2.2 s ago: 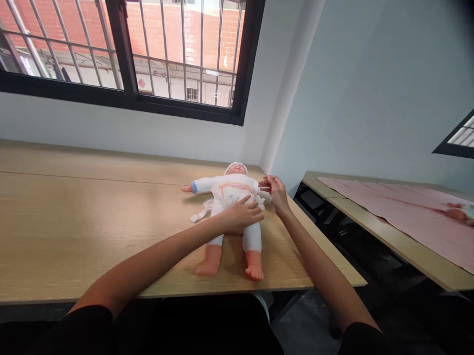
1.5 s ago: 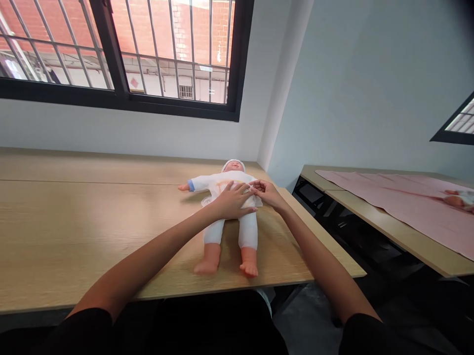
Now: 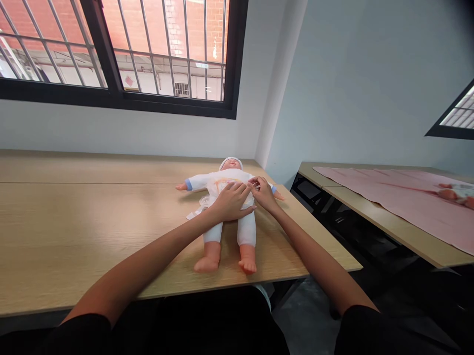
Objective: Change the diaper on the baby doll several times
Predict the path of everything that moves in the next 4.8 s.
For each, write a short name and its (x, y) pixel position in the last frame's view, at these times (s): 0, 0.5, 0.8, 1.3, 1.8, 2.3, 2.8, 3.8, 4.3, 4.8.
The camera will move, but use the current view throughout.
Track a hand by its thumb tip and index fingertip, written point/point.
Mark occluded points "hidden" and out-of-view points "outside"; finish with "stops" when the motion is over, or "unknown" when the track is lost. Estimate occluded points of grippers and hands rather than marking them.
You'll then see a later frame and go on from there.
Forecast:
left hand: (255, 207)/(250, 194) (250, 202)/(249, 194) (250, 202)/(248, 197) (250, 203)/(249, 195) (251, 202)/(251, 194) (251, 203)/(248, 197) (251, 203)/(248, 198) (243, 190)/(246, 194) stops
right hand: (248, 183)/(250, 183) (248, 186)/(248, 183) (247, 184)/(246, 183) (245, 187)/(245, 186) (249, 180)/(247, 181) (252, 177)/(250, 181) (254, 177)/(250, 184) (258, 171)/(252, 183) stops

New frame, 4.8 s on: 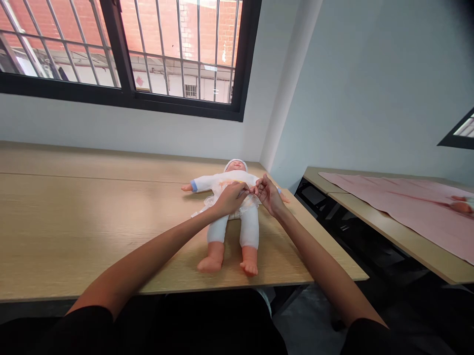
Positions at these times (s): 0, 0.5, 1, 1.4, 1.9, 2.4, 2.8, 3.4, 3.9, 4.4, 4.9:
left hand: (248, 192)/(250, 196) (248, 192)/(248, 197) (248, 192)/(249, 198) (246, 193)/(248, 197) (225, 182)/(224, 182) (204, 215)/(201, 204) (203, 216)/(202, 204) (216, 185)/(210, 187) (232, 180)/(225, 187) (225, 189)/(224, 188) (227, 183)/(224, 185)
right hand: (266, 173)/(258, 186) (266, 173)/(258, 186) (265, 174)/(258, 187) (264, 175)/(257, 187) (264, 175)/(259, 187) (259, 179)/(256, 190) (234, 182)/(238, 189) (212, 196)/(210, 186) (224, 184)/(224, 173) (228, 178)/(229, 172) (226, 177)/(227, 173)

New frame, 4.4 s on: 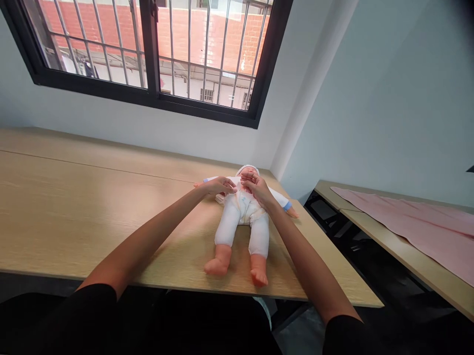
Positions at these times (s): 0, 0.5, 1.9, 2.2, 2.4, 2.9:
right hand: (241, 181)/(242, 175) (240, 180)/(241, 176) (239, 181)/(241, 178) (245, 184)/(247, 178) (245, 185)/(248, 179) (257, 184)/(258, 179)

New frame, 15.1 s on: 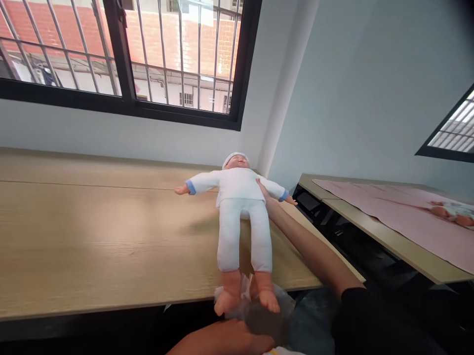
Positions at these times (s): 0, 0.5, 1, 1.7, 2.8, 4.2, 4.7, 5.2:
baby doll in white outfit: hidden hidden (234, 201) (234, 201) (233, 201) (238, 186) (238, 200) (237, 201)
white diaper with orange trim: hidden (260, 311) (296, 316) (335, 186) (300, 262) hidden hidden (233, 234)

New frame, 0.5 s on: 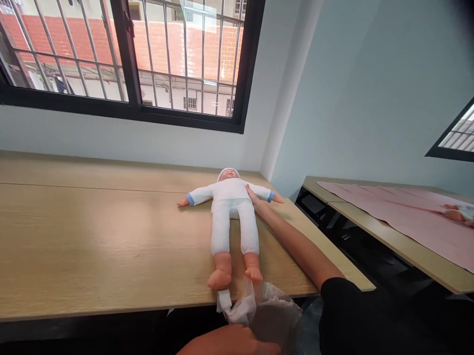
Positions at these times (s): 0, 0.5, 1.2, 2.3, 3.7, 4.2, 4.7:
baby doll in white outfit: hidden (238, 204) (238, 204) (238, 204) (243, 189) (242, 203) (241, 204)
white diaper with orange trim: (265, 318) (304, 324) (343, 189) (307, 267) hidden hidden (237, 237)
left hand: outside outside/(293, 308) (224, 252)/(224, 244) (231, 240)/(237, 244) (246, 178)/(270, 190) (234, 240)/(248, 251) (226, 237)/(229, 239)

